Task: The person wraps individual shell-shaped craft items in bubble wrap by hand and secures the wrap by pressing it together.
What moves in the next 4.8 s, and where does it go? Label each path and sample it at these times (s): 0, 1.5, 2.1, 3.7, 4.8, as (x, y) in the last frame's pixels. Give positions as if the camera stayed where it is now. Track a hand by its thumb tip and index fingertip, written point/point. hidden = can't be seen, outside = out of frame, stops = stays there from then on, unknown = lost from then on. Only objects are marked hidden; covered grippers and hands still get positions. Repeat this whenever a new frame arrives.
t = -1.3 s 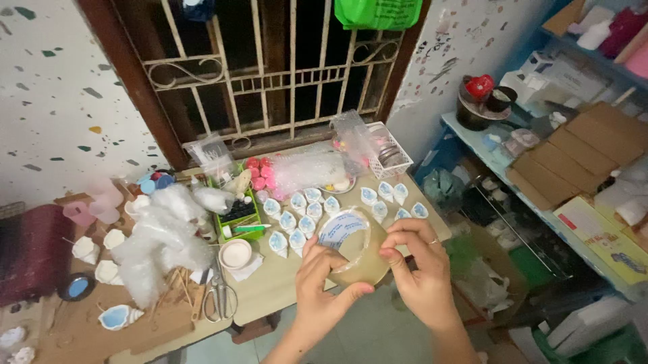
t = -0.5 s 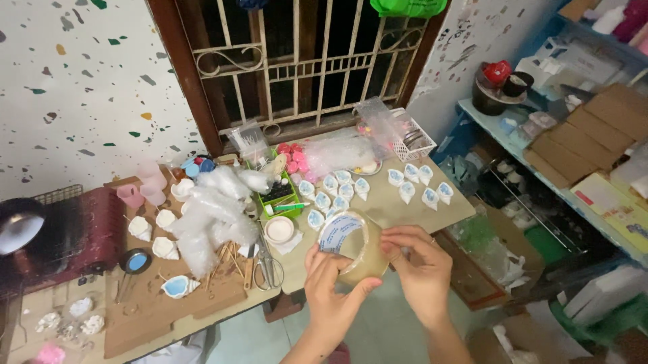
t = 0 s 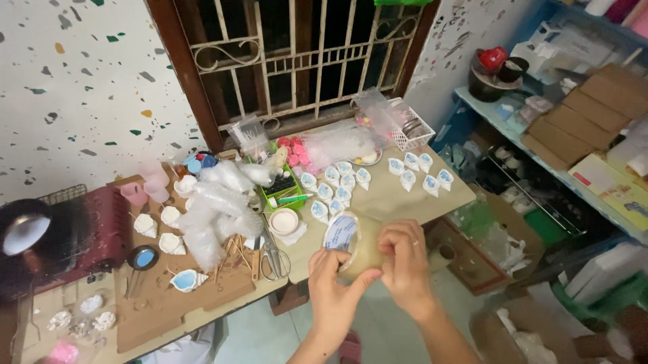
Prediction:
roll of clear packing tape: (354, 246) (354, 311) (363, 326) hidden (350, 326)
metal scissors: (273, 254) (273, 254) (273, 254) (288, 251) (367, 274)
left hand: (380, 274)/(352, 267) (360, 315)/(345, 289) (361, 315)/(359, 311) (348, 313)/(342, 314) (344, 308)/(346, 311)
right hand: (379, 250)/(383, 246) (344, 246)/(343, 246) (334, 255)/(336, 248) (298, 276)/(305, 277) (373, 294)/(375, 289)

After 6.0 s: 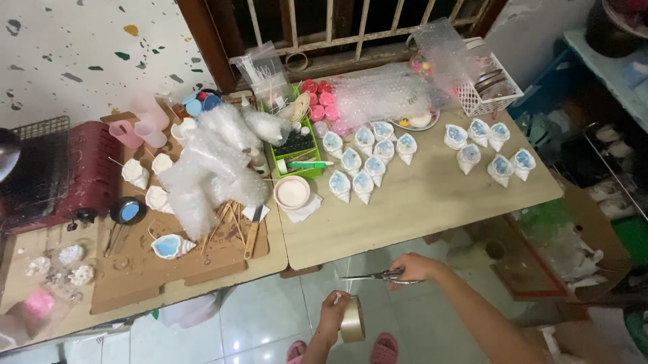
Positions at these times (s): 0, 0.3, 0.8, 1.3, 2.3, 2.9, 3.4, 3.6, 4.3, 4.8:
roll of clear packing tape: (351, 318) (351, 318) (356, 321) (379, 297) (376, 299) (374, 300) (373, 297) (372, 298) (386, 308) (404, 291)
metal scissors: (385, 276) (385, 276) (406, 278) (394, 250) (362, 231) (413, 244) (413, 269) (411, 268) (413, 265) (420, 247)
left hand: (346, 297)/(350, 299) (347, 296)/(350, 297) (360, 300)/(361, 300) (385, 307)/(374, 272) (378, 293)/(372, 276) (370, 280)/(373, 279) (369, 276)/(372, 277) (369, 277)/(371, 277) (387, 304)/(389, 283) (411, 309)/(382, 267)
right hand: (392, 290)/(394, 282) (392, 290)/(394, 284) (400, 289)/(400, 280) (390, 270)/(393, 265) (371, 239)/(371, 232) (411, 260)/(418, 244) (416, 285)/(421, 278) (413, 284)/(419, 277) (405, 286)/(409, 276) (408, 270)/(410, 260)

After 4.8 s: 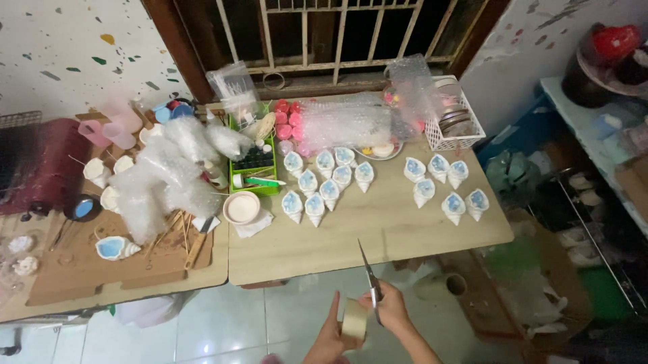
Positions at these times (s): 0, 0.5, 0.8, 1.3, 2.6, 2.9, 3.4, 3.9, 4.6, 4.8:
roll of clear packing tape: (354, 322) (350, 322) (344, 319) (340, 320) (333, 335) (358, 332) (369, 320) (364, 321) (367, 315) (365, 315)
metal scissors: (372, 279) (356, 246) (338, 250) (347, 241) (383, 298) (383, 291) (378, 285) (362, 248) (368, 238) (405, 271)
left hand: (358, 343)/(338, 295) (352, 321)/(349, 296) (346, 318)/(342, 295) (344, 317)/(341, 294) (338, 333)/(338, 313) (361, 335)/(358, 309) (378, 331)/(353, 297) (366, 316)/(360, 297) (370, 310)/(363, 292) (364, 301)/(361, 293)
right hand: (361, 301)/(365, 290) (356, 258)/(358, 254) (346, 257)/(347, 251) (357, 247)/(360, 240) (389, 315)/(397, 307) (376, 314)/(377, 305) (378, 297)/(383, 294) (369, 257)/(370, 247) (367, 249)/(380, 235) (404, 280)/(407, 274)

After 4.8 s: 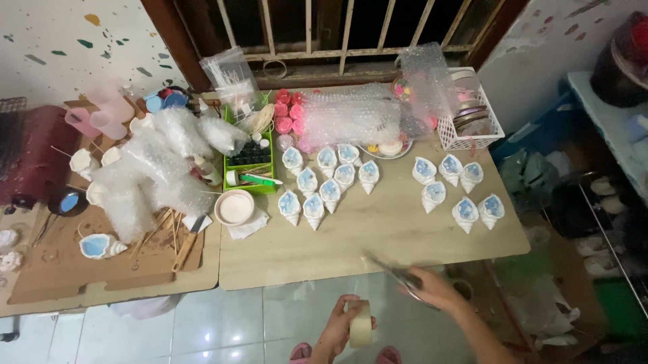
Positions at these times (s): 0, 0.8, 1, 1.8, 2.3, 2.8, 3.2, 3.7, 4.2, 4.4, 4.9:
roll of clear packing tape: (359, 324) (359, 325) (358, 324) (379, 340) (369, 333) (384, 319) (379, 320) (378, 315) (380, 316) (379, 317) (383, 340)
metal scissors: (404, 277) (397, 301) (397, 299) (397, 298) (392, 289) (375, 242) (382, 246) (439, 293) (418, 292) stops
left hand: (359, 308)/(357, 299) (356, 307)/(357, 301) (356, 306)/(357, 302) (380, 339)/(382, 317) (378, 327)/(364, 303) (383, 313)/(378, 291) (379, 311)/(375, 292) (377, 308)/(374, 292) (379, 306)/(376, 293) (377, 306)/(375, 292) (385, 336)/(385, 317)
right hand: (402, 288)/(406, 280) (404, 317)/(408, 310) (409, 309)/(407, 309) (385, 320)/(391, 313) (393, 298)/(393, 298) (382, 250)/(383, 240) (385, 254)/(394, 246) (437, 309)/(447, 297) (419, 310)/(428, 300) (422, 309)/(429, 301) (412, 315)/(419, 307)

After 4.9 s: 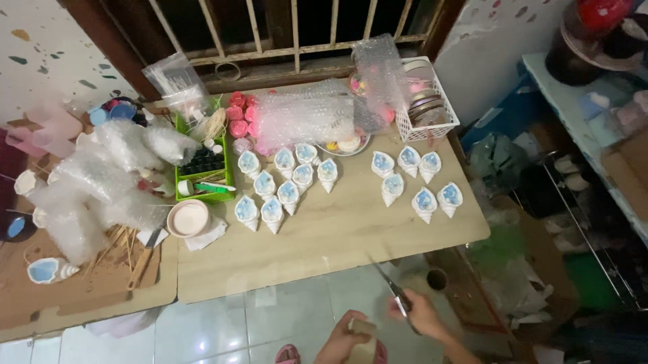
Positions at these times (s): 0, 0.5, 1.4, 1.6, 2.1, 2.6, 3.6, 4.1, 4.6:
roll of clear packing tape: (362, 344) (387, 324) (379, 319) (377, 318) (374, 316) (373, 316) (388, 333) (399, 316) (398, 313)
metal scissors: (398, 294) (402, 282) (367, 248) (372, 242) (431, 287) (411, 293) (413, 300) (414, 286) (411, 262)
left hand: (365, 340)/(365, 320) (395, 346)/(376, 293) (379, 309)/(376, 293) (378, 306)/(374, 291) (372, 296)/(374, 294) (373, 296)/(376, 293) (385, 336)/(392, 319) (406, 328)/(384, 279) (402, 321)/(387, 286)
right hand: (391, 316)/(398, 307) (391, 305)/(396, 292) (375, 252)/(377, 247) (381, 249)/(380, 238) (431, 302)/(440, 293) (413, 309)/(423, 299) (416, 300)/(404, 304) (407, 303)/(412, 294) (421, 276)/(419, 264)

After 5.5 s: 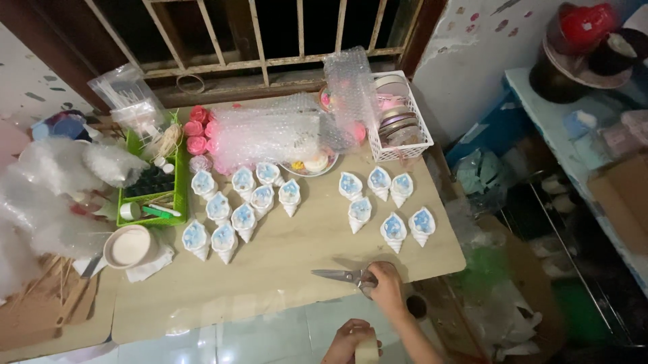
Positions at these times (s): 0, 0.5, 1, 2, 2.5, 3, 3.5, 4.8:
roll of clear packing tape: (367, 347) (364, 348) (361, 353) (391, 363) (390, 346) (385, 340) (385, 345) (378, 352)
metal scissors: (355, 277) (406, 299) (400, 324) (406, 324) (414, 287) (378, 273) (393, 276) (423, 321)
left hand: (370, 332)/(368, 327) (365, 325)/(365, 328) (366, 328)/(367, 330) outside/(391, 338) (395, 352)/(384, 318) (385, 337)/(378, 318) (381, 324)/(381, 319) (383, 331)/(384, 331)
right hand: (367, 284)/(369, 271) (411, 321)/(415, 295) (400, 343)/(415, 327) (399, 347)/(404, 337) (411, 301)/(410, 290) (388, 279)/(390, 274) (393, 290)/(407, 275) (429, 343)/(440, 326)

